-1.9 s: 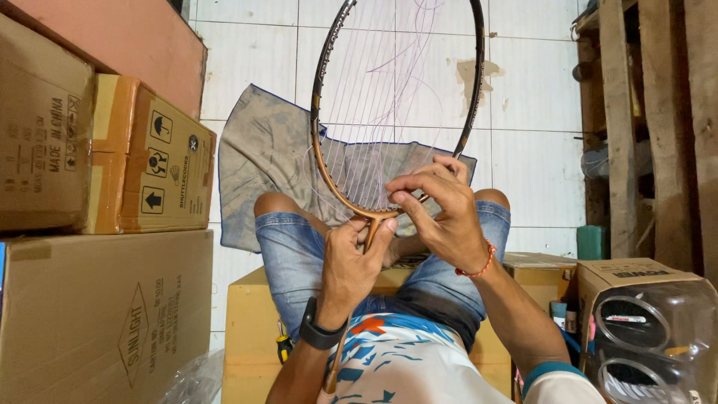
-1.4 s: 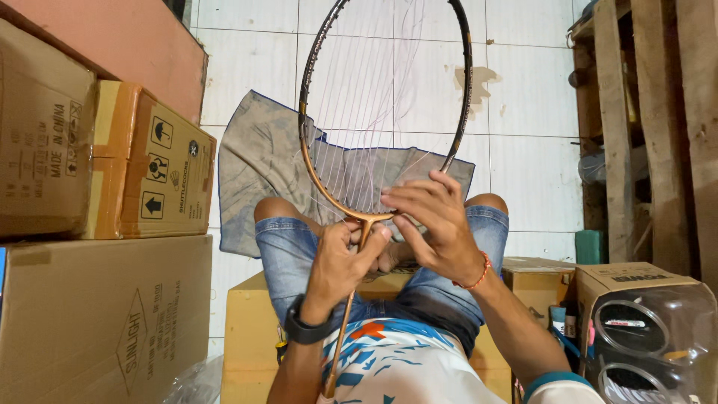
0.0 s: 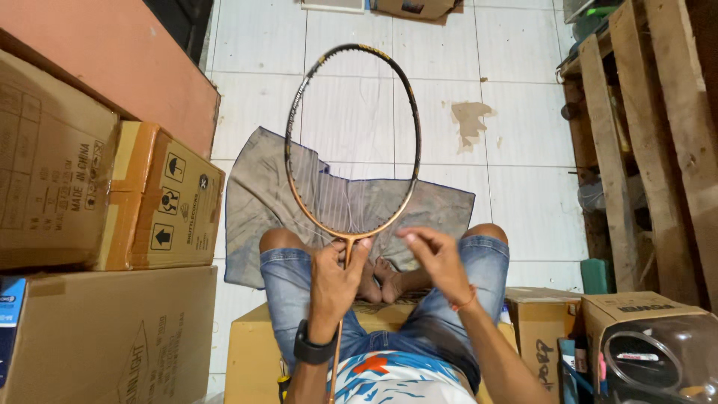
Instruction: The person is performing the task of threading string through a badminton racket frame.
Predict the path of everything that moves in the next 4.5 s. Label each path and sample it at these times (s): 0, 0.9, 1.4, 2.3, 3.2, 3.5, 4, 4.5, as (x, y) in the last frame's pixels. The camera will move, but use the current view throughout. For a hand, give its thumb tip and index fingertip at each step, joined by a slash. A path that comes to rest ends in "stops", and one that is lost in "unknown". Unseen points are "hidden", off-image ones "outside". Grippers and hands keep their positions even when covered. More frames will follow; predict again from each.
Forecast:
black and gold badminton racket: (350, 238) (363, 244) (329, 240) (315, 236) (335, 242) (300, 244) (324, 246) (335, 241)
thin pale pink racket string: (370, 213) (380, 249) (398, 240) (385, 233) (367, 246) (400, 240) (379, 244) (370, 239)
left hand: (366, 244)/(365, 254) (377, 250)/(379, 265) (345, 246)/(348, 256) (333, 241)/(336, 248) (352, 249)/(350, 260) (318, 248)/(323, 257) (344, 251)/(346, 255) (350, 247)/(351, 255)
right hand: (407, 233)/(396, 228) (383, 254)/(397, 276) (408, 242)/(410, 252) (398, 235)/(399, 221) (370, 245)/(375, 261) (420, 239)/(427, 247) (380, 242)/(393, 263) (373, 236)/(364, 257)

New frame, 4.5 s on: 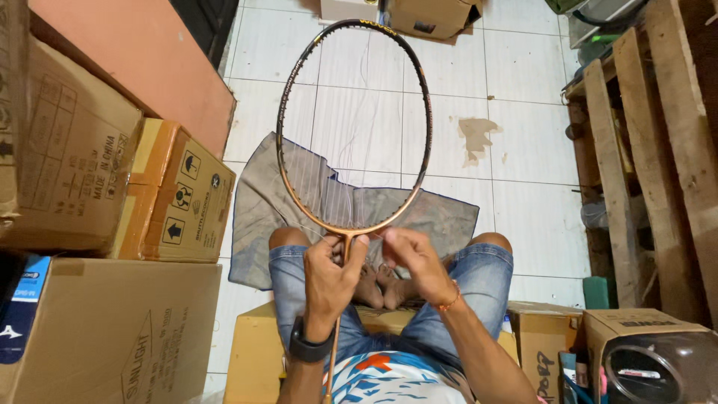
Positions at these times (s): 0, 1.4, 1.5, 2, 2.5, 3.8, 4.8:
black and gold badminton racket: (349, 233) (366, 227) (369, 228) (356, 217) (325, 212) (357, 221) (340, 215)
thin pale pink racket string: (381, 235) (388, 234) (395, 236) (402, 223) (394, 255) (388, 236) (391, 252)
left hand: (363, 240)/(363, 249) (382, 232)/(380, 230) (385, 235)/(383, 235) (372, 221)/(374, 228) (343, 217)/(347, 221) (375, 229)/(373, 229) (358, 220)/(358, 224)
right hand: (384, 232)/(374, 252) (389, 235)/(383, 256) (397, 234)/(405, 257) (411, 227)/(408, 223) (404, 263)/(412, 270) (390, 235)/(394, 253) (394, 258)/(397, 251)

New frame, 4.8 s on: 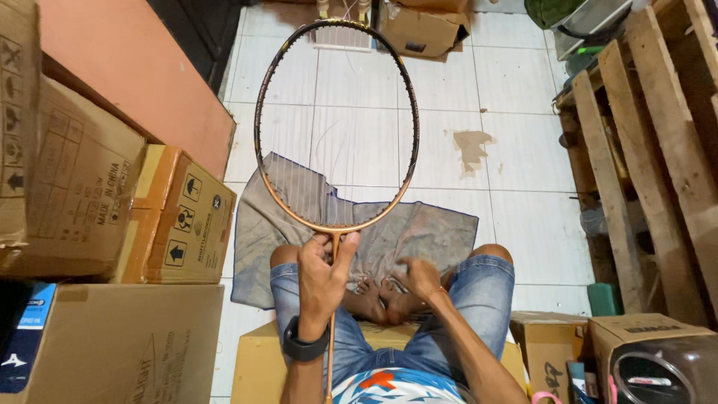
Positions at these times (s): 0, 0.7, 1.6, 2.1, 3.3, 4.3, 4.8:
black and gold badminton racket: (337, 232) (346, 235) (371, 237) (377, 241) (364, 245) (370, 251) (366, 251)
thin pale pink racket string: (390, 267) (394, 273) (406, 240) (394, 258) (390, 272) (395, 257) (391, 262)
left hand: (354, 237)/(354, 240) (361, 238)/(363, 245) (382, 241)/(375, 246) (385, 246)/(385, 253) (380, 243)/(375, 270) (378, 256)/(384, 265) (383, 245)/(384, 269)
right hand: (394, 273)/(397, 265) (399, 275)/(403, 286) (418, 244)/(407, 238) (395, 258)/(405, 283) (394, 267)/(388, 283) (401, 263)/(389, 266) (398, 267)/(397, 288)

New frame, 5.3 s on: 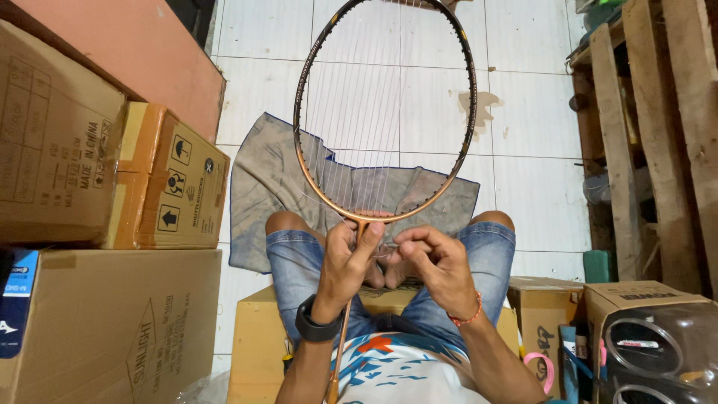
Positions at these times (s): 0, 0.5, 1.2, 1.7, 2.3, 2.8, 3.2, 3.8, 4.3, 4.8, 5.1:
black and gold badminton racket: (362, 221) (364, 226) (363, 279) (367, 314) (367, 317) (367, 316) (357, 310) (363, 315) (363, 314) (365, 259) (373, 241)
thin pale pink racket string: (393, 244) (389, 239) (409, 203) (429, 173) (430, 171) (435, 162) (468, 138) (443, 127) (440, 126) (428, 165) (415, 186)
left hand: (379, 217)/(373, 251) (386, 218)/(380, 248) (384, 282)/(392, 270) (390, 316)/(399, 309) (391, 318)/(400, 313) (391, 319)/(393, 333) (380, 312)/(385, 318) (384, 317)/(379, 336) (384, 317)/(389, 325) (386, 260)/(399, 263) (394, 243)/(384, 242)
right hand: (401, 244)/(392, 237) (391, 241)/(386, 241) (427, 191)/(422, 190) (440, 155)/(444, 161) (443, 153)/(451, 161) (445, 148)/(458, 154) (516, 121)/(508, 122) (470, 109)/(480, 91) (463, 112)/(464, 106) (433, 156)/(441, 124) (426, 186)/(417, 191)

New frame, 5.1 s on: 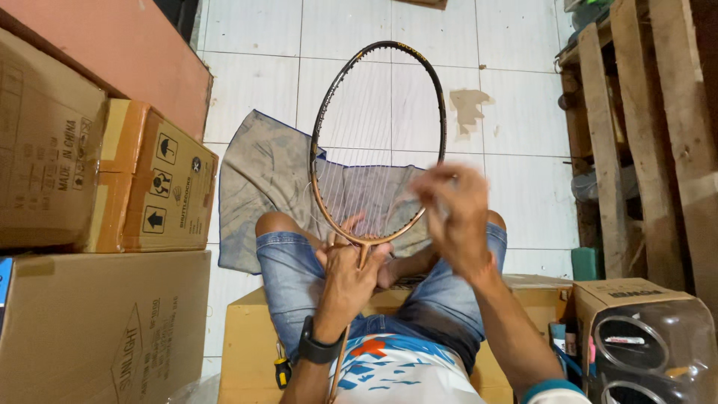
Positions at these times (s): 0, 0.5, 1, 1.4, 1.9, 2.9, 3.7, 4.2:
thin pale pink racket string: (409, 189) (395, 220) (394, 225) (395, 225) (396, 226) (395, 226) (390, 236) (390, 247)
left hand: (388, 246)/(377, 245) (392, 255)/(397, 254) (392, 258)/(397, 257) (391, 258)/(398, 258) (392, 259)/(398, 260) (393, 260)/(396, 265) (392, 253)/(393, 291) (384, 248)/(390, 271)
right hand: (420, 189)/(411, 193) (408, 224)/(403, 217) (404, 227)/(399, 221) (404, 228)/(400, 222) (403, 229)/(398, 223) (402, 231)/(399, 221) (399, 246)/(391, 241) (406, 247)/(399, 250)

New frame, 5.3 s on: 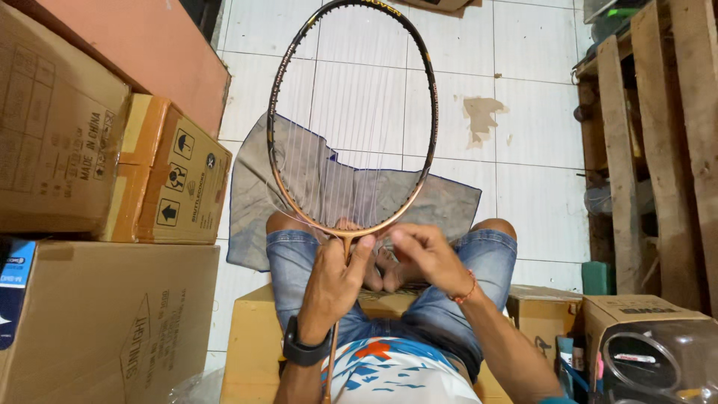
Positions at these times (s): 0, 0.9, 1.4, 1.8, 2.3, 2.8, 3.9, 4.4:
black and gold badminton racket: (348, 236) (336, 234) (310, 233) (336, 237) (352, 237) (352, 237) (344, 236) (342, 234)
thin pale pink racket string: (387, 236) (408, 205) (429, 216) (401, 215) (386, 243) (379, 243) (386, 235) (405, 208)
left hand: (372, 231)/(358, 267) (356, 229)/(354, 266) (331, 231)/(335, 266) (353, 238)/(350, 271) (368, 237)/(360, 270) (365, 233)/(358, 273) (359, 233)/(348, 267) (355, 238)/(352, 258)
right hand: (393, 229)/(390, 250) (423, 202)/(421, 192) (447, 213)/(449, 213) (409, 211)/(411, 225) (388, 243)/(397, 260) (377, 248)/(379, 266) (388, 228)/(382, 245) (420, 205)/(408, 192)

